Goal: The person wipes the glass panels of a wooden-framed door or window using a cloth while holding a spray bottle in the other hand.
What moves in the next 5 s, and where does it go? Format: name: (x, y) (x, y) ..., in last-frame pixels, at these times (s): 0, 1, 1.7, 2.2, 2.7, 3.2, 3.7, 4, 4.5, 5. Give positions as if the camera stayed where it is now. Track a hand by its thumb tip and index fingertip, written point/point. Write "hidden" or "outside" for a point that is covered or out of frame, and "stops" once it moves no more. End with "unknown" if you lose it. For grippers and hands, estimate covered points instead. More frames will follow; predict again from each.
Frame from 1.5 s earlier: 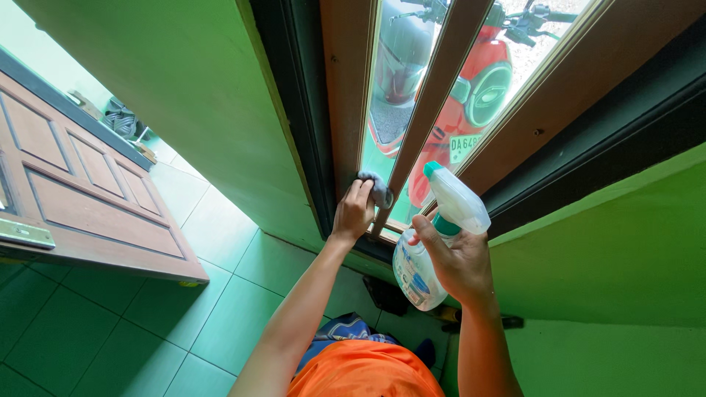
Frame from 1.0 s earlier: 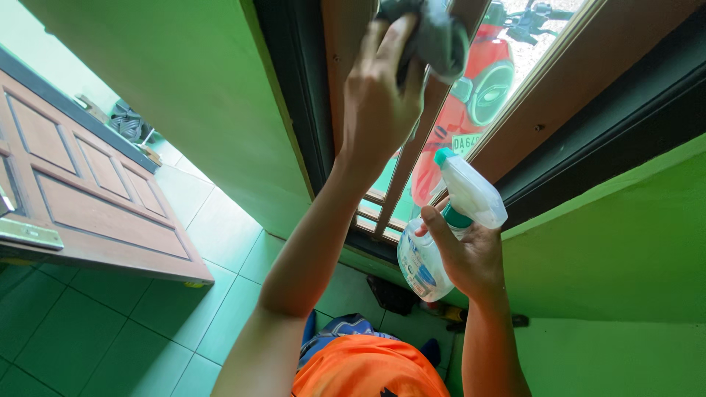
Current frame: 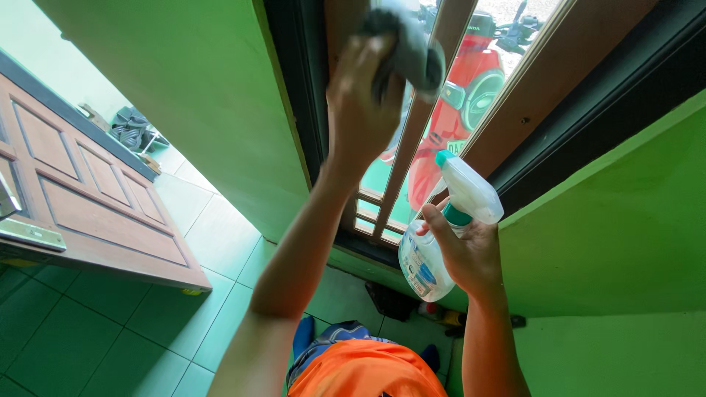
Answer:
gray cleaning cloth: (406, 46) (384, 162) (391, 134) (381, 180) (414, 63) (376, 192) (398, 66) (395, 111) (376, 196) (433, 48)
clear spray bottle with teal nozzle: (447, 227) (444, 233) (450, 221) (439, 228) (446, 224) (435, 220) (439, 221) (438, 220) (432, 221) (442, 215)
left hand: (392, 73)/(390, 44) (386, 165)/(381, 152) (392, 147)/(390, 128) (377, 185)/(373, 172) (408, 86)/(405, 53) (376, 201)/(375, 185) (391, 91)/(382, 64) (392, 130)/(391, 107) (379, 199)/(375, 189) (416, 55)/(411, 26)
right hand: (427, 210)/(432, 206) (425, 217)/(431, 199) (432, 204)/(438, 184) (421, 212)/(427, 189) (427, 207)/(431, 199) (418, 206)/(423, 188) (423, 206)/(428, 193) (422, 206)/(427, 190) (415, 207)/(419, 188) (427, 202)/(432, 195)

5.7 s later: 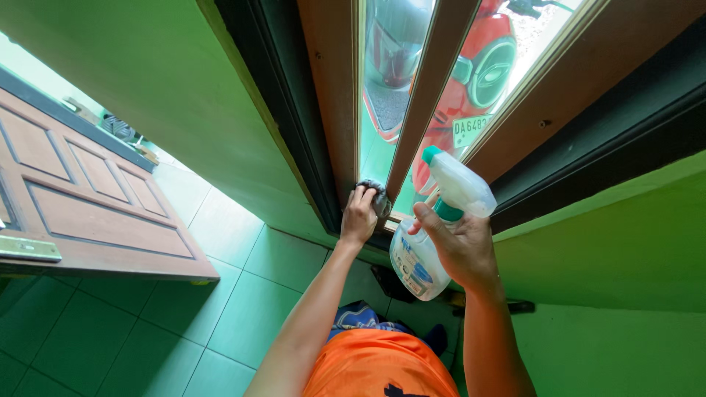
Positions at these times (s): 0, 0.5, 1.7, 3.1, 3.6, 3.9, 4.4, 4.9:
gray cleaning cloth: (375, 195) (434, 26) (376, 110) (405, 69) (376, 165) (369, 193) (441, 44) (380, 170)
left hand: (371, 201)/(374, 189) (402, 29)/outside (378, 122)/(356, 101) (395, 93)/(372, 61) (375, 176)/(374, 160) (366, 201)/(367, 188) (400, 57)/(395, 28) (379, 181)/(373, 158)
right hand: (420, 209)/(425, 183) (426, 208)/(431, 203) (426, 219)/(431, 208) (422, 219)/(428, 213) (422, 208)/(426, 202) (417, 211)/(421, 203) (428, 215)/(432, 209) (428, 217)/(436, 191)

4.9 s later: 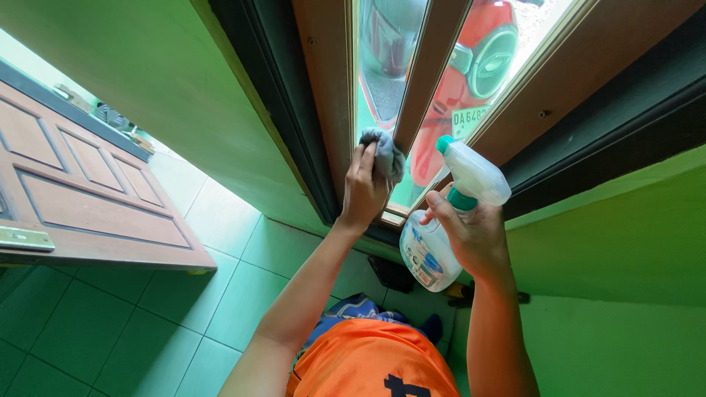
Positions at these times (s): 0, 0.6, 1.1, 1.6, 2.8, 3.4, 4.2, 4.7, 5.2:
gray cleaning cloth: (383, 152) (372, 156) (392, 86) (373, 183) (385, 175) (398, 72) (379, 189) (411, 50) (371, 172)
left hand: (381, 164)/(376, 139) (378, 160)/(359, 147) (392, 104)/(386, 70) (373, 191)/(372, 173) (380, 178)/(381, 164) (388, 93)/(381, 65) (379, 199)/(374, 180) (388, 65)/(380, 31) (373, 184)/(376, 168)
right hand: (432, 196)/(440, 171) (430, 196)/(441, 164) (427, 201)/(432, 175) (420, 204)/(427, 176) (425, 212)/(429, 189) (431, 208)/(438, 199) (432, 214)/(439, 198) (428, 208)/(436, 198) (431, 213)/(437, 192)

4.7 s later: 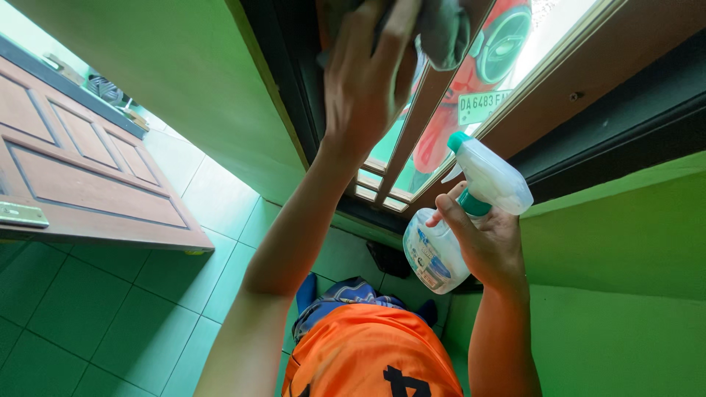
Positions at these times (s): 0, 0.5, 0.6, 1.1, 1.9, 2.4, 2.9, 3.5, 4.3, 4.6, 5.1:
gray cleaning cloth: (436, 28) (378, 159) (375, 171) (413, 43) (375, 173) (418, 41) (390, 136) (390, 125) (385, 175) (391, 155) (446, 37)
left hand: (407, 44)/(403, 4) (379, 172)/(383, 155) (373, 182)/(381, 165) (413, 79)/(396, 50) (374, 179)/(381, 165) (403, 53)/(394, 25) (395, 146)/(392, 130) (395, 135)/(380, 118) (378, 178)/(386, 166) (389, 161)/(381, 145) (419, 57)/(420, 16)

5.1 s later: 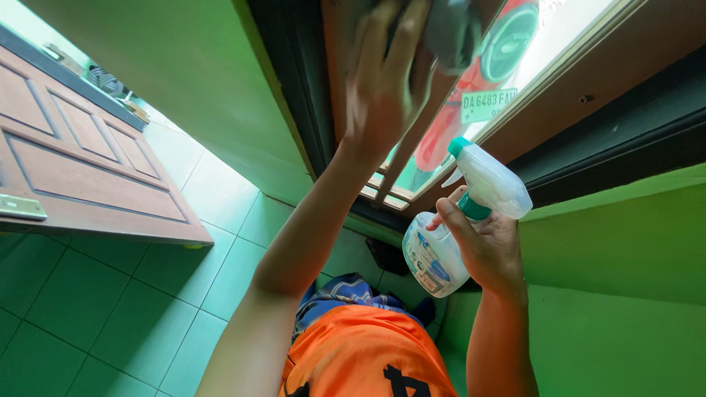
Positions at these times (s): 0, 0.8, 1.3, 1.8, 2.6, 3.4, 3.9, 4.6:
gray cleaning cloth: (447, 31) (388, 143) (421, 55) (379, 169) (448, 48) (381, 168) outside (379, 152)
clear spray bottle with teal nozzle: (460, 219) (451, 222) (456, 218) (448, 222) (459, 223) (490, 230) (490, 239) (467, 226)
left hand: (419, 52)/(420, 9) (390, 150)/(384, 128) (404, 77)/(411, 44) (374, 175)/(382, 159) (416, 60)/(417, 8) (381, 163)/(378, 150) outside (377, 168)/(382, 149)
right hand: (443, 205)/(449, 195) (433, 206)/(438, 194) (437, 206)/(445, 189) (431, 208)/(437, 181) (441, 208)/(450, 195) (469, 209)/(483, 170) (467, 220)/(486, 176) (448, 210)/(460, 172)

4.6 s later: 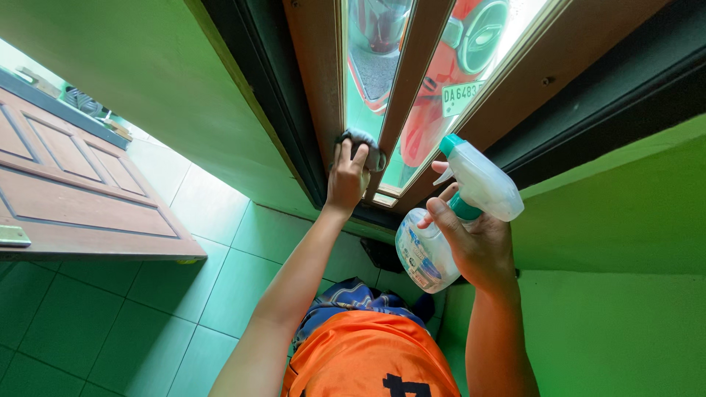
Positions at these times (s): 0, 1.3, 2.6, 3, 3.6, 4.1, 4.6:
gray cleaning cloth: (363, 150) (363, 166) (367, 169) (372, 119) (374, 98) (364, 168) (398, 27)
left hand: (362, 166)/(366, 147) (360, 171)/(362, 158) (364, 170)/(364, 157) (373, 111)/(361, 96) (372, 116)/(372, 81) (361, 171)/(363, 156) (393, 51)/(372, 18)

